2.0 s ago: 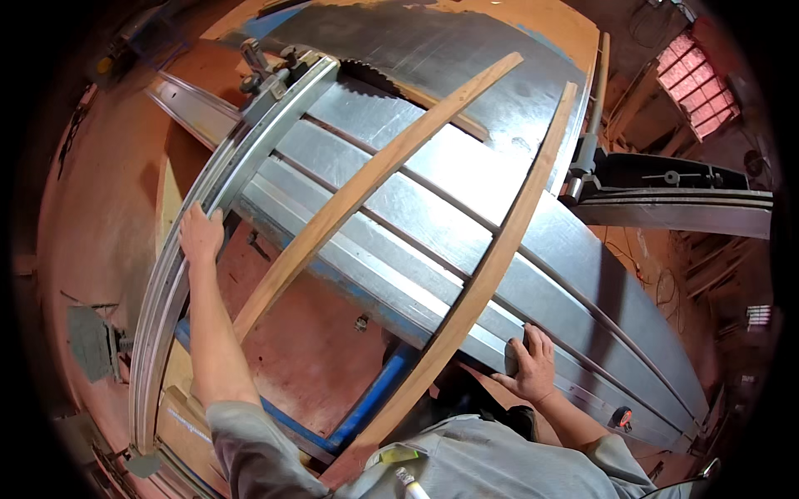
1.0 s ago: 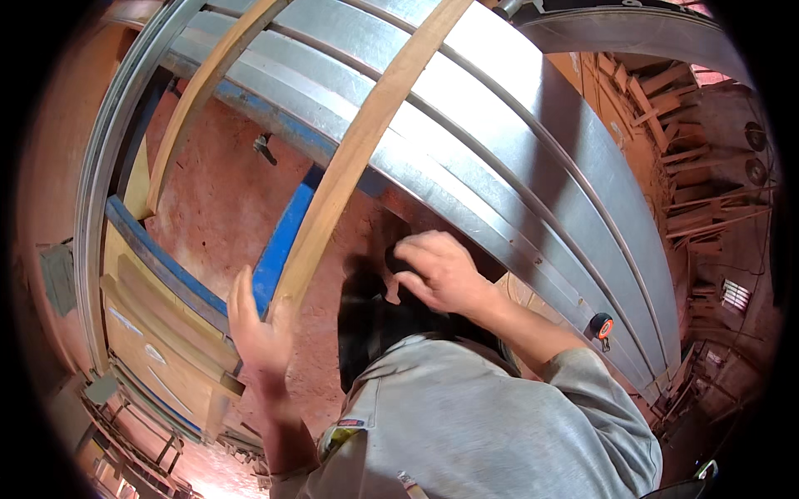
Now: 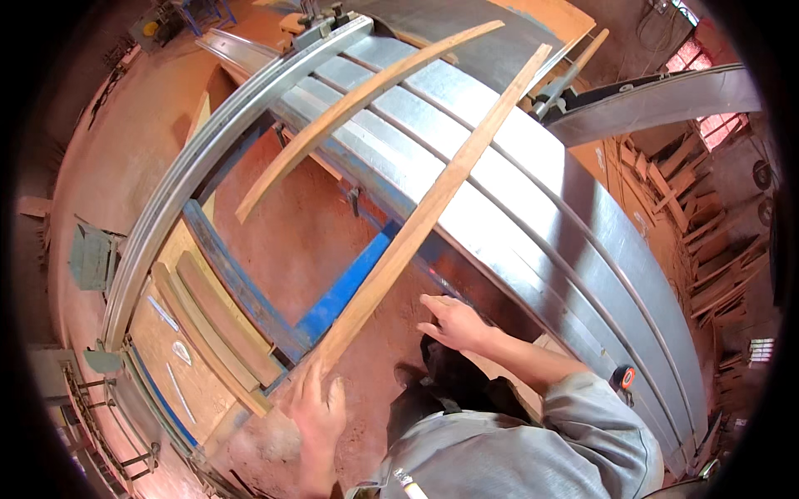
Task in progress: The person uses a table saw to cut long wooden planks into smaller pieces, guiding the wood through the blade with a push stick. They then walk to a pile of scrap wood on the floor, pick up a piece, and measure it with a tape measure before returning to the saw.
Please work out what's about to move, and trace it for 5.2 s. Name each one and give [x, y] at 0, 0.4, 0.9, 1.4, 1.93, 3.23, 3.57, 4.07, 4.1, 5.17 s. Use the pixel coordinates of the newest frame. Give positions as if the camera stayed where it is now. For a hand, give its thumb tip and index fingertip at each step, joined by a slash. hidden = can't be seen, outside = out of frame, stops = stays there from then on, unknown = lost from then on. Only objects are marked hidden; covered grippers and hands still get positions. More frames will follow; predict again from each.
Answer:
wooden plank: [340, 112] [340, 112] [377, 85] [364, 70] [340, 62] [343, 49] [340, 49] [324, 60] [322, 61] [305, 76]
metal sliding saw table: [487, 187] [487, 157] [495, 121] [470, 111] [436, 115] [451, 79] [450, 80] [432, 71] [431, 71] [436, 110]
left hand: [331, 382]/[317, 358] [342, 171]/[326, 152] [349, 130]/[333, 117] [337, 97]/[328, 97] [333, 85]/[321, 80] [320, 80]/[294, 63] [319, 81]/[292, 64] [320, 81]/[299, 64] [322, 81]/[303, 64] [315, 87]/[305, 85]
right hand: [423, 326]/[425, 297] [472, 267]/[488, 225] [480, 282]/[494, 240] [477, 292]/[493, 251] [483, 302]/[500, 262] [478, 291]/[496, 255] [479, 291]/[495, 253] stops

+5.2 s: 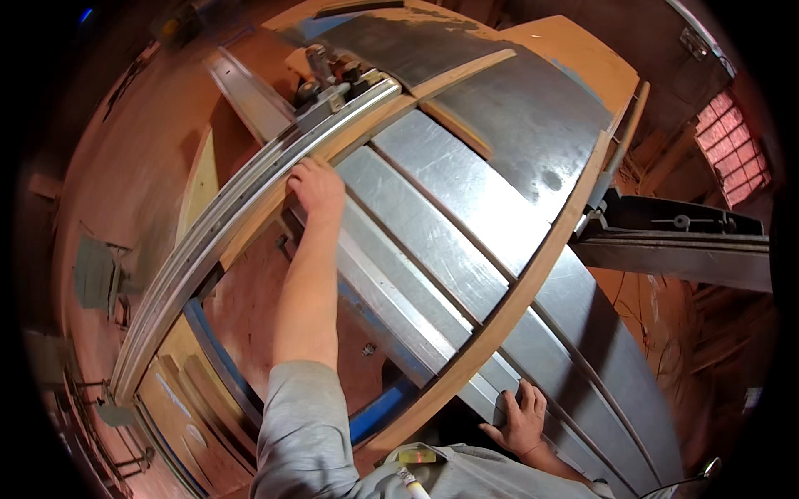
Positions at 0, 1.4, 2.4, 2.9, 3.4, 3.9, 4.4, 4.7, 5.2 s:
wooden plank: [312, 162] [338, 199] [380, 187] [365, 160] [356, 152] [348, 147] [355, 142] stops
metal sliding saw table: [474, 268] [480, 286] [490, 287] [484, 270] [462, 257] [465, 249] [482, 267] [480, 271] [473, 267]
left hand: [326, 169]/[313, 164] [274, 193]/[279, 185] [352, 214]/[342, 193] [348, 182]/[338, 169] [352, 165]/[340, 156] [349, 155]/[324, 134] [345, 161]/[316, 135] [346, 162]/[332, 144] [346, 154]/[336, 152]

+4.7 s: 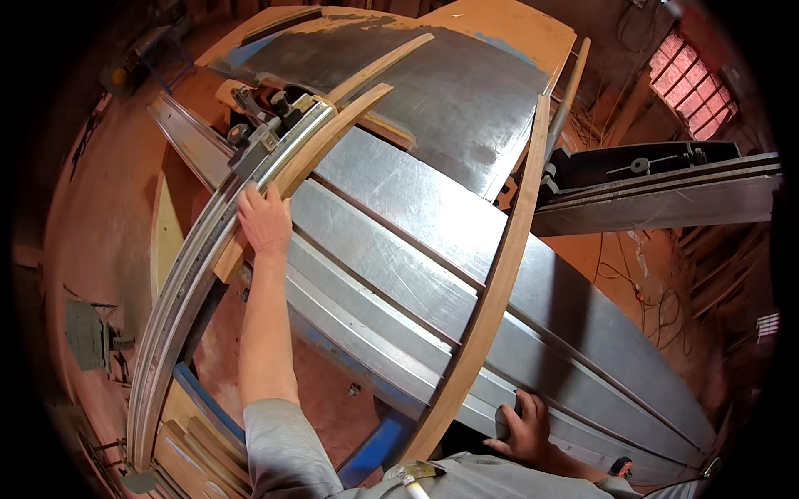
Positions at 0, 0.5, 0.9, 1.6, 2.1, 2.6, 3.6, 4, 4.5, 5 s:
wooden plank: [292, 173] [292, 172] [289, 174] [295, 164] [288, 170] [276, 184] [278, 185] [280, 183] [295, 229] [331, 348]
wooden offcut strips: [380, 66] [380, 66] [380, 66] [380, 66] [380, 66] [380, 66] [446, 108] [465, 119] [502, 148] [661, 248]
metal sliding saw table: [449, 281] [442, 279] [451, 268] [455, 275] [448, 275] [431, 259] [415, 247] [429, 270] [398, 357] [398, 357]
left hand: [286, 200]/[267, 185] [285, 191]/[274, 191] [294, 188]/[279, 186] [280, 193]/[248, 177] [277, 195]/[249, 180] [276, 195]/[248, 180] [274, 205]/[253, 183] [272, 213]/[260, 203] [289, 261]/[282, 260] [315, 351]/[346, 351]
right hand: [488, 442]/[505, 412] [487, 443]/[505, 412] [489, 443]/[508, 411] [488, 445]/[505, 411] [494, 442]/[508, 406] [472, 135]/[460, 104] [436, 147]/[441, 140] [446, 177]/[479, 156] [508, 166]/[499, 176] [665, 335]/[637, 291]

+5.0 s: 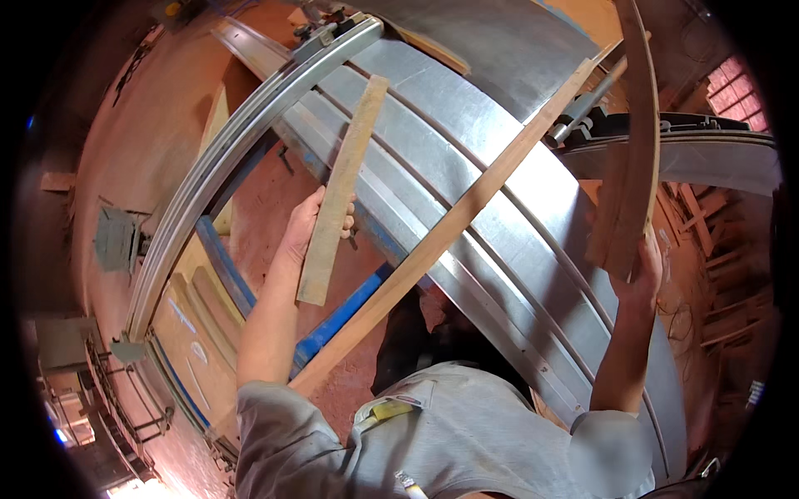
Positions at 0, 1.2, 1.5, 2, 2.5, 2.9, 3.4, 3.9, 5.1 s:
wooden plank: [341, 190] [201, 322] [219, 333] [219, 333] [219, 333] [219, 333] [219, 333] [219, 333] hidden
wooden offcut strips: [639, 143] [215, 304] [186, 353] [174, 387] [160, 430] [169, 448] [166, 427] [133, 370] [116, 237]
left hand: [326, 186]/[352, 196] [238, 323]/[223, 329] [228, 388]/[233, 364] [227, 443]/[201, 416] [196, 468]/[185, 450] [194, 475]/[189, 463] [181, 456]/[179, 443] [134, 393]/[136, 384] [110, 246]/[112, 252]
right hand: [647, 234]/[621, 190] [284, 380]/[288, 332] [222, 404]/[227, 368] [209, 443]/[202, 419] [211, 461]/[200, 438] [201, 467]/[192, 453] [187, 448]/[186, 436] [143, 384]/[146, 379] [129, 176]/[135, 173]

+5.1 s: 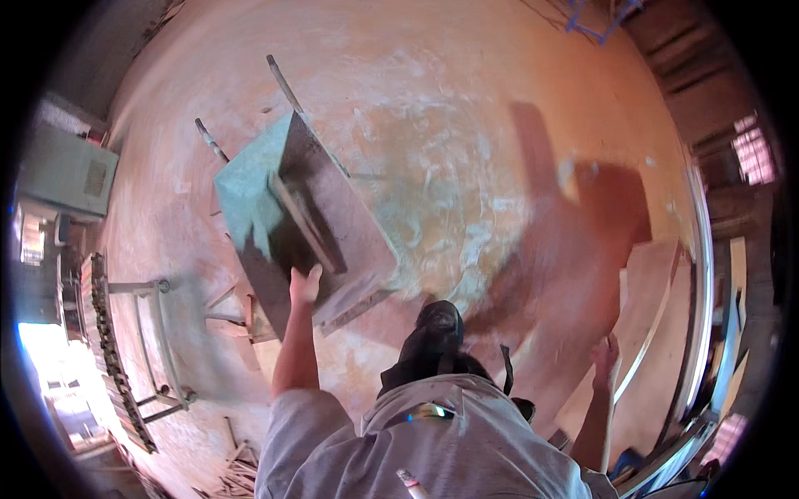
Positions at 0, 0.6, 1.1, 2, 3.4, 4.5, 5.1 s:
wooden offcut strips: [303, 225] [295, 209] [295, 209] [295, 209] [295, 209] [295, 209] hidden
green metal wheelbarrow: [303, 222] [289, 201] [291, 215] [291, 215] [304, 230] [371, 322] [379, 342]
left hand: [309, 270]/[290, 268] [315, 118]/[303, 118] [365, 133]/[369, 143] [282, 77]/[295, 80] [290, 77]/[291, 73] [362, 85]/[370, 79] [249, 168]/[255, 157]
right hand: [599, 336]/[599, 329] [582, 163]/[582, 170] [428, 12]/[430, 15] [234, 43]/[233, 47] [205, 143]/[201, 144] [253, 133]/[255, 139] [161, 282]/[160, 281]

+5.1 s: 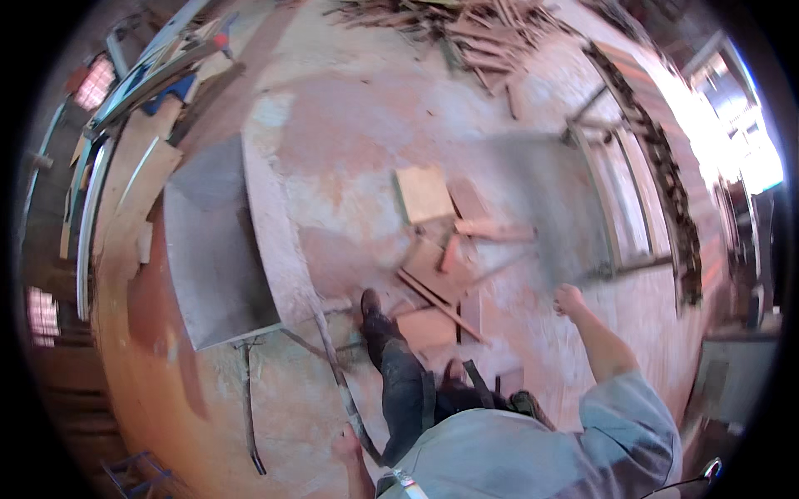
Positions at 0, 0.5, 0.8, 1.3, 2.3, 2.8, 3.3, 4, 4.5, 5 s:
wooden plank: hidden hidden [149, 62] [149, 62] [149, 62] [149, 62] [139, 64] [136, 74] [127, 83] [118, 99]
metal sliding saw table: hidden [163, 42] [163, 42] [163, 42] [163, 42] [163, 42] [163, 42] [149, 66] [146, 70] [143, 84]
left hand: [347, 424]/[348, 433] [323, 141]/[317, 155] [312, 78]/[307, 90] [281, 16]/[278, 21] [213, 7]/[210, 11] [174, 31]/[170, 38] [151, 60]/[145, 67] [142, 69]/[144, 72] [134, 77]/[134, 82] [126, 96]/[121, 96]
right hand: [554, 294]/[555, 295] [523, 201]/[521, 203] [477, 160]/[473, 162] [394, 8]/[395, 11] outside [244, 4]/[245, 6] [186, 26]/[186, 28] [158, 55]/[150, 59] stops

